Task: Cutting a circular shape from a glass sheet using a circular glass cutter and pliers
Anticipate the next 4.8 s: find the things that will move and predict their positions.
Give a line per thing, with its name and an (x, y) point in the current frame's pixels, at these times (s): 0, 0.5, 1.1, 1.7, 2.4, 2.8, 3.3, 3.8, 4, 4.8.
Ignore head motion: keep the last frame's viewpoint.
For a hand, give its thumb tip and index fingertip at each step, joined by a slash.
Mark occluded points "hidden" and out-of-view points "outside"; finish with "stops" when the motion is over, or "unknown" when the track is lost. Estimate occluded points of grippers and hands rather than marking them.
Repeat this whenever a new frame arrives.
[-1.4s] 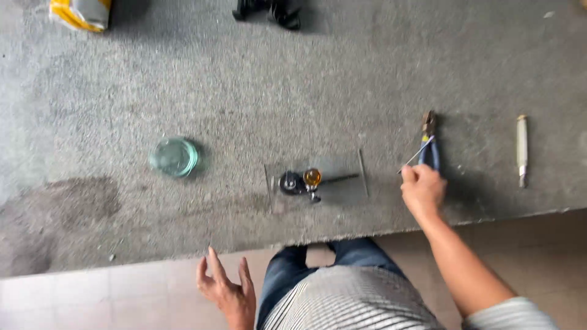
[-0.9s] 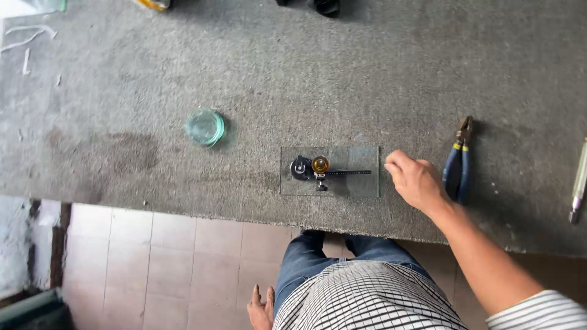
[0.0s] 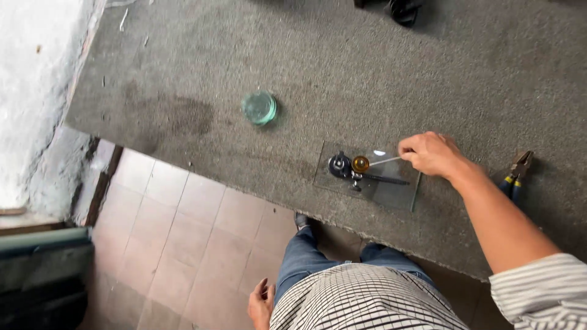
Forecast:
circular glass cutter with amber knob: (356, 171) (356, 171) (356, 171) (356, 171) (356, 171) (356, 171) (356, 171) (354, 169) (354, 171) (312, 161)
thin swab stick with pale tip: (383, 161) (312, 164) (325, 169) (359, 154) (423, 161) (498, 194) (475, 172) stops
left hand: (271, 285)/(266, 278) (224, 179)/(205, 165) (245, 144)/(224, 131) (242, 143)/(222, 131) (242, 145)/(224, 133) (241, 139)/(223, 129) (243, 143)/(224, 131) (312, 168)/(292, 133) (320, 174)/(297, 129) (338, 247)/(348, 221)
right hand: (407, 154)/(406, 162) (331, 183)/(330, 189) (321, 195)/(317, 198) (378, 171)/(376, 172) (435, 189)/(433, 188) (468, 203)/(462, 205) (395, 178)/(395, 175) (384, 176)/(384, 179) (384, 179)/(382, 183) (328, 176)/(330, 168)

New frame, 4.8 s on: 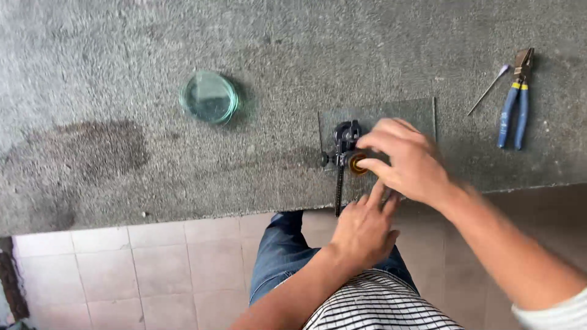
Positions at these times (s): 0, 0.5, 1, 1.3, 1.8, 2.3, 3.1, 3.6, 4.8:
circular glass cutter with amber knob: (345, 156) (339, 154) (330, 134) (355, 114) (374, 132) (377, 137) hidden hidden (374, 126)
left hand: (397, 234)/(394, 200) (405, 200)/(395, 196) (397, 204)/(387, 160) (401, 205)/(388, 159) (395, 209)/(386, 161) (356, 200)/(346, 184) unknown
right hand: (361, 163)/(362, 152) (341, 175)/(304, 165) (312, 134)/(303, 80) (349, 98)/(375, 46) (393, 127)/(424, 99) (392, 134)/(424, 116) (562, 233)/(529, 219) unknown

